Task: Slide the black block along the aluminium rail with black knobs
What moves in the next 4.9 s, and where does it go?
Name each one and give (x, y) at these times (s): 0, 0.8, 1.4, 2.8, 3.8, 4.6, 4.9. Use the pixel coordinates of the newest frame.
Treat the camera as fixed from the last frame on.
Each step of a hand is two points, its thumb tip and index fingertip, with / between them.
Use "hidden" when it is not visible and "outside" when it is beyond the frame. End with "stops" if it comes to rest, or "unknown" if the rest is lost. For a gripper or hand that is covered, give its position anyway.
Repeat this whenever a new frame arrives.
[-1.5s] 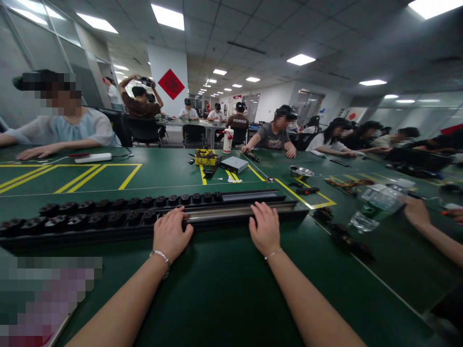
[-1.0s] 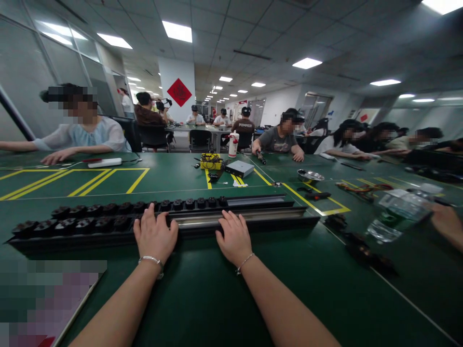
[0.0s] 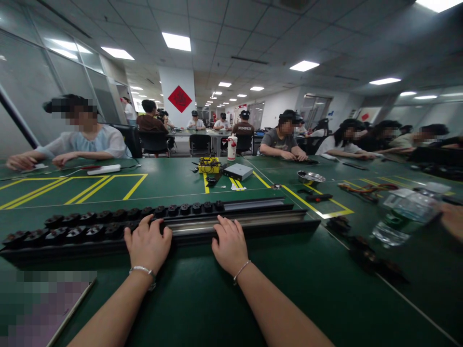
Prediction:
left hand: (165, 227)/(161, 221) (166, 226)/(163, 221) (163, 240)/(159, 227) stops

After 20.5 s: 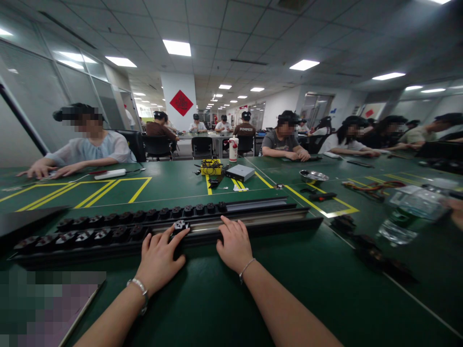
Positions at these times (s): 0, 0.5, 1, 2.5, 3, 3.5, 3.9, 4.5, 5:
black sliding block with knob: (180, 227) (181, 226) (181, 227) (183, 226) (184, 227) (185, 227) (185, 227) (189, 226) (190, 226)

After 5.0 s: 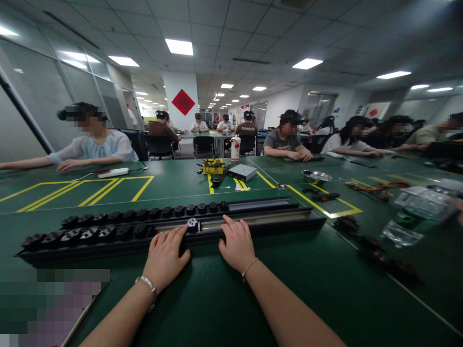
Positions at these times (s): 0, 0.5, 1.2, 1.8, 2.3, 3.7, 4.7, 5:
left hand: (186, 248)/(187, 227) (186, 248)/(188, 227) (186, 248)/(189, 227) (187, 247)/(189, 227) (191, 245)/(193, 227) (191, 247)/(195, 227) stops

